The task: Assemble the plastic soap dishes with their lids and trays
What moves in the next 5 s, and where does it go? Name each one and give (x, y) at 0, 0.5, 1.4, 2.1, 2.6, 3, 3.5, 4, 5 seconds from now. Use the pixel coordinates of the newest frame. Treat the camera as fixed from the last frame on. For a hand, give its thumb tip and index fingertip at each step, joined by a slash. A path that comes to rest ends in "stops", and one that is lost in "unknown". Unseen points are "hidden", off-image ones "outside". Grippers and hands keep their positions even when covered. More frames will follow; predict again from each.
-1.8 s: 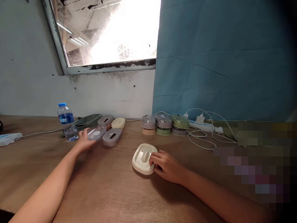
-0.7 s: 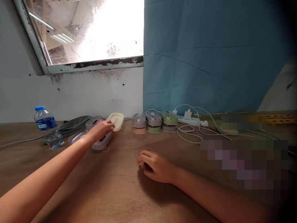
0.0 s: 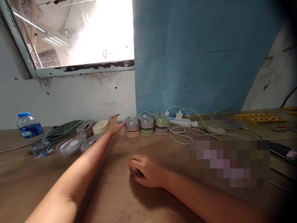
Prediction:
clear plastic lid: (132, 120) (122, 128) (112, 143) (78, 127) (70, 142) (70, 142) (69, 142) stops
grey slotted soap dish body: (132, 125) (123, 132) (121, 164) (120, 164) (120, 164) (120, 164) (120, 164) (123, 161) (89, 140)
left hand: (123, 123)/(118, 115) (126, 136)/(119, 128) (103, 151)/(105, 148) (72, 139)/(76, 137) (66, 153)/(68, 148) (69, 153)/(68, 147) (72, 153)/(64, 138) (120, 180)/(126, 171) (85, 148)/(89, 144)
right hand: (138, 174)/(131, 172) (138, 170)/(129, 160) (134, 173)/(124, 172) (133, 173)/(124, 173) (134, 173)/(124, 173) (134, 172)/(124, 173) (134, 172)/(125, 173) (135, 170)/(128, 168) (135, 172)/(127, 173)

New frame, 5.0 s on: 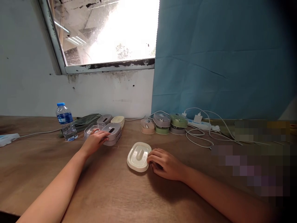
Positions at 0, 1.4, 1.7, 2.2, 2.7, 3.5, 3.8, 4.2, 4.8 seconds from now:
cream soap dish tray: (139, 156) (143, 151) (131, 121) (119, 118) stops
clear plastic lid: (147, 123) (147, 123) (147, 123) (147, 123) (148, 123) (135, 142) (136, 141) (128, 138) (128, 137)
pink slotted soap dish body: (148, 128) (148, 128) (148, 128) (148, 128) (150, 128) (149, 157) (150, 157) (150, 157) (149, 145)
left hand: (108, 137)/(111, 135) (143, 164)/(148, 164) (132, 130)/(135, 129) (118, 122)/(119, 121) (152, 133)/(152, 123) (132, 142)/(135, 138) (134, 151)/(137, 150) (129, 145)/(133, 145) (150, 157)/(153, 153)
right hand: (155, 165)/(148, 164) (156, 164)/(153, 165) (155, 167)/(153, 169) (155, 167)/(152, 167) (155, 168)/(152, 168) (157, 168)/(149, 166) (158, 168)/(151, 167) (157, 168)/(150, 166) (158, 160)/(153, 158)

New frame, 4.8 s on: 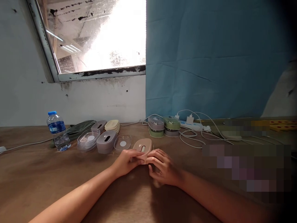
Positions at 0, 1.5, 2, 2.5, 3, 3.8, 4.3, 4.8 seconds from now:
pink slotted soap dish body: (142, 149) (131, 122) (128, 127) (125, 128) stops
cream soap dish tray: hidden (146, 146) (138, 129) (135, 127) (137, 130) stops
clear plastic lid: (156, 121) (156, 121) (156, 121) (156, 121) (153, 121) (150, 161) (167, 139) (151, 150)
grey slotted soap dish body: (156, 125) (156, 125) (156, 125) (156, 125) (153, 125) (150, 169) (156, 169) (156, 169)
left hand: (144, 162)/(147, 157) (130, 128)/(132, 127) (126, 133)/(127, 134) (133, 133)/(133, 131) (124, 157)/(133, 154) (139, 177)/(146, 154) (145, 172)/(145, 147) (139, 164)/(146, 162)
right hand: (152, 164)/(146, 163) (153, 154)/(150, 152) (137, 134)/(138, 132) (137, 133)/(137, 130) (151, 129)/(153, 120) (161, 182)/(151, 163) (176, 139)/(174, 137) (169, 145)/(164, 140)

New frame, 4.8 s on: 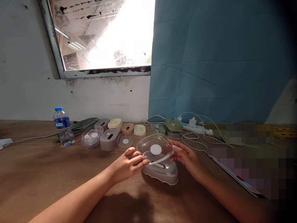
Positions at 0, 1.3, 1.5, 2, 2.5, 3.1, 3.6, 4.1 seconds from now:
clear plastic lid: (155, 149) (125, 138) stops
grey slotted soap dish body: (160, 168) (159, 167) (159, 167) (155, 169) (154, 164) (146, 153) (143, 150) (111, 128)
cream soap dish tray: hidden hidden hidden hidden hidden (156, 168) (156, 165) (158, 155)
left hand: (143, 163)/(150, 161) (125, 148)/(133, 144) (126, 149)/(134, 144) (144, 184)/(153, 174) (145, 170)/(148, 164) (144, 151)/(144, 153) (140, 152)/(142, 143) (113, 136)/(114, 129)
right hand: (173, 146)/(167, 141) (167, 185)/(156, 158) (167, 184)/(156, 157) (165, 189)/(154, 159) (164, 177)/(157, 153) (171, 166)/(161, 147) (171, 161)/(164, 153) (172, 160)/(163, 151)

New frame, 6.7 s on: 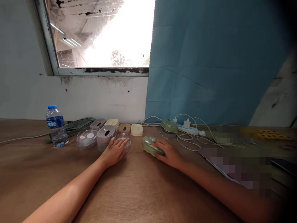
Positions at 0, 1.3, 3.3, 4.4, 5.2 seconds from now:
clear plastic lid: (152, 143) (161, 163) (123, 139) stops
green slotted soap dish body: (152, 147) (161, 174) (133, 119) (129, 123) (125, 126)
cream soap dish tray: hidden hidden (150, 171) (154, 155) (137, 127)
left hand: (126, 151)/(131, 141) (140, 165)/(151, 163) (136, 122)/(135, 122) (132, 129)/(131, 127) (122, 154)/(125, 152)
right hand: (155, 153)/(152, 147) (165, 149)/(159, 146) (170, 165)/(162, 159) (169, 165)/(163, 164) (144, 129)/(144, 123)

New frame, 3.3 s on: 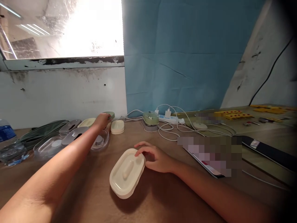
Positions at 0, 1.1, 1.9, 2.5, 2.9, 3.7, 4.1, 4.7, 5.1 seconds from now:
green slotted soap dish body: (109, 116) (106, 121) (103, 124) stops
cream soap dish tray: (127, 172) (131, 154) (118, 124) stops
clear plastic lid: (150, 116) (150, 116) (150, 116) (139, 115) (126, 153) (110, 124) (104, 120) (96, 139) (93, 140)
green slotted soap dish body: (150, 120) (150, 120) (150, 120) (139, 119) (127, 163) (128, 163) (128, 163) (129, 163) (135, 163)
left hand: (112, 119)/(112, 119) (111, 126)/(110, 125) (86, 162)/(91, 159) (92, 169)/(97, 160) (106, 184)/(109, 160) (111, 134)/(117, 134) (106, 128)/(111, 128) (98, 146)/(103, 145) (121, 190)/(133, 165)
right hand: (145, 163)/(136, 158) (144, 164)/(138, 163) (123, 125)/(123, 119) (138, 124)/(140, 114) (131, 170)/(125, 150) (143, 126)/(141, 130) (145, 162)/(141, 161) (144, 179)/(136, 160) (147, 168)/(144, 145)

